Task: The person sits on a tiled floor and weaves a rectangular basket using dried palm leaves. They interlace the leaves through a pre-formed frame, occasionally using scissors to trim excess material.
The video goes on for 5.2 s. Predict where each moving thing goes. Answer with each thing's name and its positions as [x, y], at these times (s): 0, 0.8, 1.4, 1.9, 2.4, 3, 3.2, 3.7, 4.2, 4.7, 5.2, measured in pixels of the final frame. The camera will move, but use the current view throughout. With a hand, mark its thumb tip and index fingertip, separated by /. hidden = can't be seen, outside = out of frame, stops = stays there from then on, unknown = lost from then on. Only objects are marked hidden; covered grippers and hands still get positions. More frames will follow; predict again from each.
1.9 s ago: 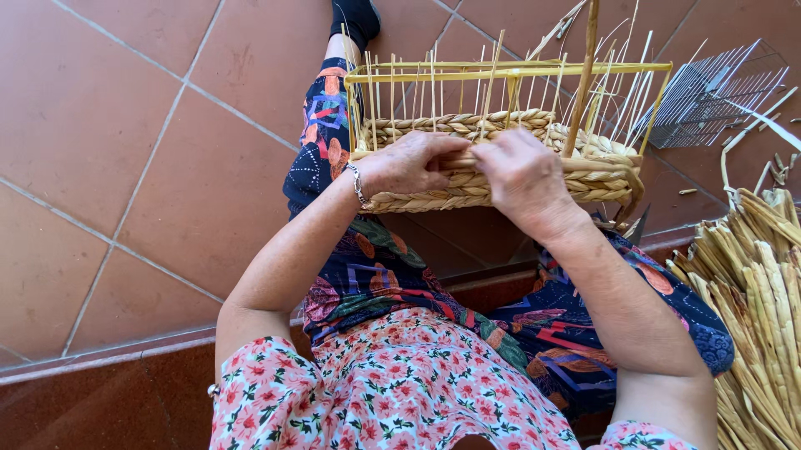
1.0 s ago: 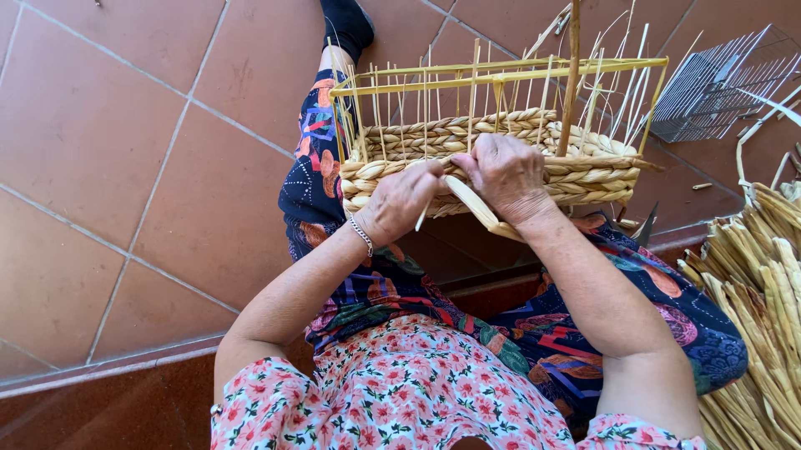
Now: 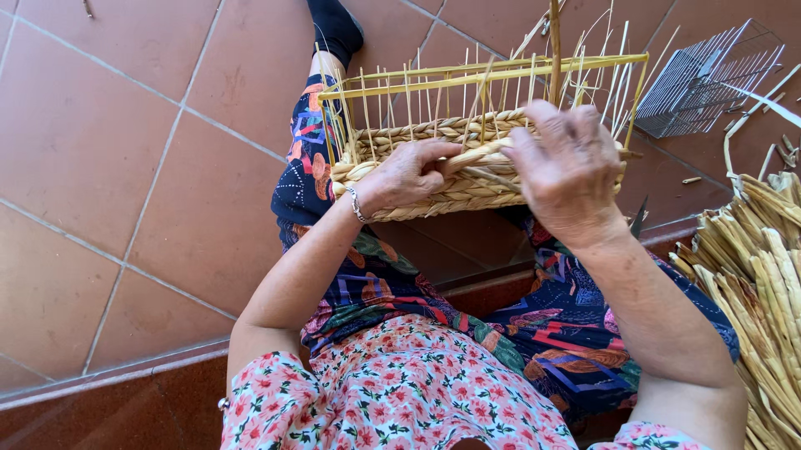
rectangular woven basket with yellow frame: [478, 150] [479, 147] [478, 150] [480, 149] [480, 147] [479, 152] [481, 149] [483, 148] [478, 144] [467, 147] [470, 129]
left hand: [440, 175]/[460, 151] [457, 173]/[454, 164] [456, 148]/[437, 105] [470, 177]/[476, 166] [472, 146]/[456, 126] [472, 154]/[480, 156] [454, 158]/[464, 131] [339, 123]/[346, 133] [341, 105]/[343, 114] [319, 108]/[309, 92] [368, 142]/[329, 119]
right hand: [501, 146]/[522, 135] [466, 153]/[490, 143] [503, 155]/[516, 157] [536, 174]/[543, 167] [503, 136]/[496, 128] [491, 137]/[487, 125] [509, 138]/[507, 129] [505, 127]/[493, 135] [551, 128]/[537, 145] [588, 151]/[625, 138] [611, 90]/[661, 60]

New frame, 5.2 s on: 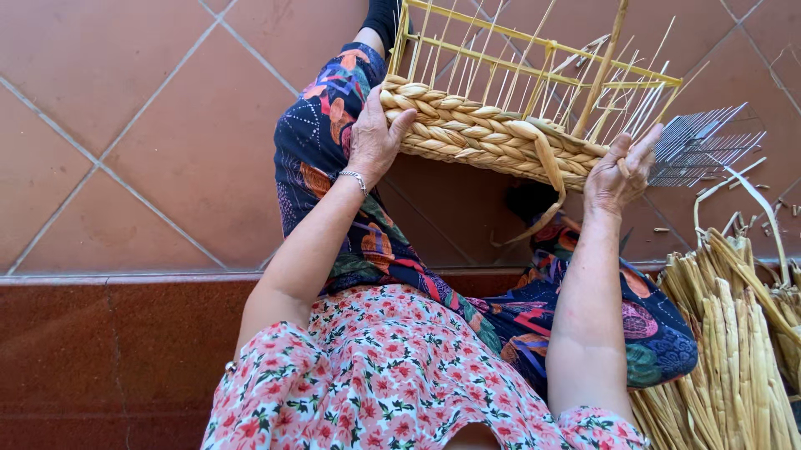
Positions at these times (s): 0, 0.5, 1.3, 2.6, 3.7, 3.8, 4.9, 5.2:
rectangular woven basket with yellow frame: [507, 122] [504, 143] [454, 144] [512, 149] [505, 142] [502, 141] [506, 142] [495, 146]
long dried palm leaf strand: hidden hidden hidden [647, 273] [637, 272] [642, 283] [643, 292] [636, 301]
left hand: [415, 106]/[382, 75] [390, 110]/[379, 90] [339, 147]/[334, 116] [489, 186]/[511, 172] [483, 170]/[497, 154] [485, 173]/[495, 154] [494, 185]/[507, 178] [502, 166]/[508, 159]
right hand: [632, 124]/[675, 112] [619, 174]/[648, 163] [650, 301]/[650, 303] [563, 194]/[579, 188] [588, 187]/[551, 178] [568, 190]/[559, 174] [522, 165]/[551, 165] [519, 185]/[535, 196]

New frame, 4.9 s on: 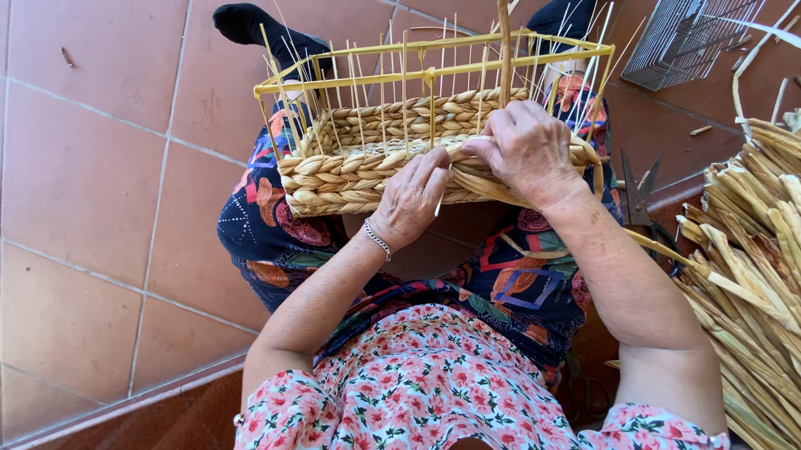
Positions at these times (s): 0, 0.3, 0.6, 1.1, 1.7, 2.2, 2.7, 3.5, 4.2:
long dried palm leaf strand: [651, 244] [655, 251] [595, 232] [644, 249] [646, 250] [667, 177] [696, 145] [662, 198] [693, 173]
left hand: [439, 185]/[445, 175] [448, 155]/[448, 146] [454, 146]/[449, 113] [454, 162]/[457, 145] [460, 141]/[423, 78] [467, 141]/[471, 132] [491, 179]/[469, 168] [473, 146]/[464, 107] [483, 176]/[499, 147]
right hand: [462, 150]/[494, 134] [474, 168]/[499, 170] [556, 160]/[574, 155] [493, 183]/[504, 174] [476, 191]/[505, 163] [526, 172]/[534, 159] [532, 137]/[532, 138] [504, 174]/[523, 162] [543, 156]/[559, 151]

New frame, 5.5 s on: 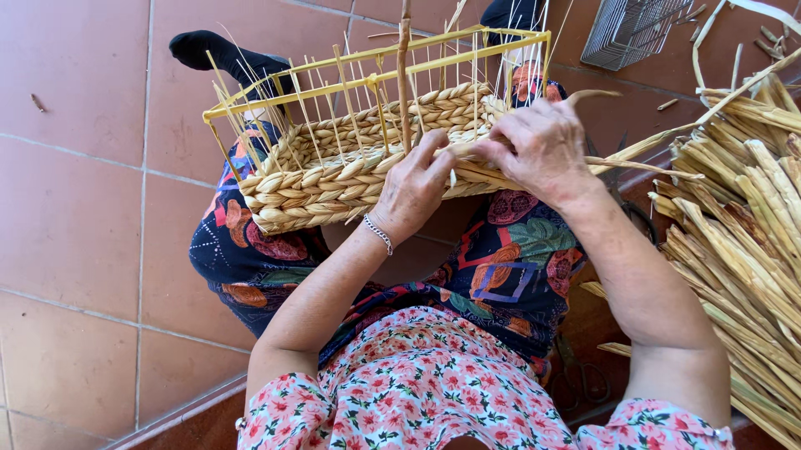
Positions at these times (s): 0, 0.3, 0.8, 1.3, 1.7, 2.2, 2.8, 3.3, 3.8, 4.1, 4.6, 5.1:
long dried palm leaf strand: [638, 148] [636, 149] [636, 162] [659, 143] [662, 104] [638, 103] [634, 167] [647, 157] [650, 157] [657, 155] [690, 148] [669, 163]
left hand: [445, 167]/[449, 160] [449, 161]/[441, 155] [454, 138]/[456, 115] [462, 156]/[473, 127] [484, 174]/[468, 158] [465, 169]/[468, 158] [471, 133]/[461, 117] [464, 138]/[464, 132] [488, 128]/[499, 124] [491, 178]/[492, 142] [494, 153]/[495, 134] [484, 154]/[476, 149]
right hand: [477, 147]/[502, 142] [477, 150]/[511, 151] [494, 190]/[516, 172] [513, 153]/[531, 147] [500, 132]/[526, 135] [481, 141]/[513, 130] [634, 184]/[647, 176] [519, 216]/[537, 165] [533, 178]/[535, 163] [525, 138]/[525, 133] [524, 134]/[530, 123] [504, 144]/[532, 145]

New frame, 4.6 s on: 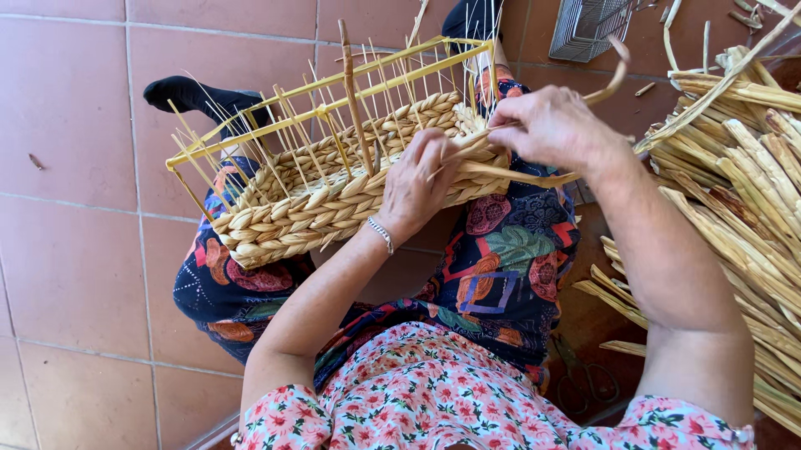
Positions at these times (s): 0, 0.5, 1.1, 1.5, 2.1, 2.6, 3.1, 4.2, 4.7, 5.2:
rectangular woven basket with yellow frame: [350, 165] [353, 165] [352, 165] [354, 166] [354, 168] [356, 166] [357, 162] [362, 115] [359, 106] [358, 107]
long dried palm leaf strand: [653, 138] [639, 153] [634, 153] [637, 145] [663, 146] [624, 87] [503, 124] hidden hidden hidden
left hand: [457, 164]/[454, 144] [450, 165]/[440, 161] [457, 142]/[451, 137] [456, 141]/[454, 137] [481, 130]/[473, 139] [472, 170]/[480, 153] [478, 142]/[472, 132] [478, 62]/[472, 36] [497, 71]/[488, 54] [488, 51]/[474, 34]
right hand: [487, 140]/[492, 127] [469, 152]/[497, 150] [502, 192]/[519, 174] [504, 128]/[521, 124] [524, 136]/[533, 131] [509, 120]/[515, 112] [509, 130]/[514, 112] [506, 63]/[510, 65] [504, 26]/[509, 24] [479, 36]/[467, 25]

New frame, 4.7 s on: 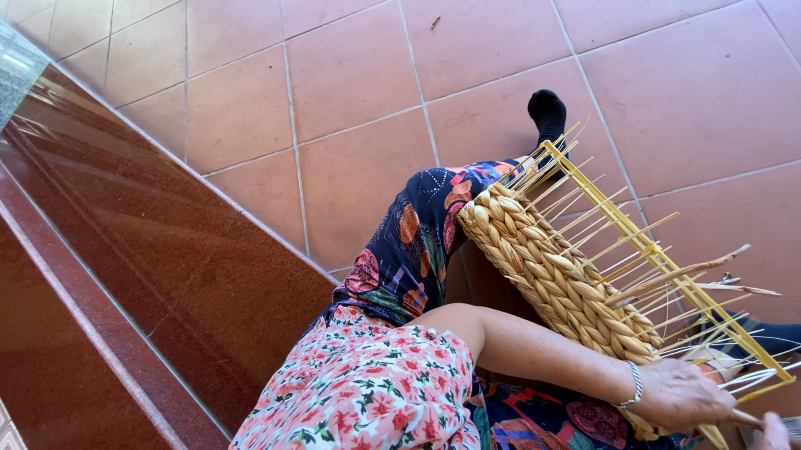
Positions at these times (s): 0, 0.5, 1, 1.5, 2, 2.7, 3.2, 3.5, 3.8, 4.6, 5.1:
rectangular woven basket with yellow frame: [588, 281] [590, 283] [597, 292] [593, 283] [596, 281] [595, 282] [592, 283] [606, 296] [575, 314] [624, 323] [658, 416]
left hand: [710, 427]/[720, 411] [725, 411]/[732, 391] [711, 418]/[707, 410] [732, 430]/[717, 414] [727, 441]/[709, 419] outside/[719, 439] outside/[728, 423] outside/[728, 435] outside [749, 410]/[711, 394] [561, 298]/[552, 296]
right hand: [741, 408]/[744, 412] [724, 389]/[724, 371] [748, 389]/[729, 383] [735, 384]/[721, 377] [737, 407]/[730, 405] [732, 446]/outside outside outside outside outside outside

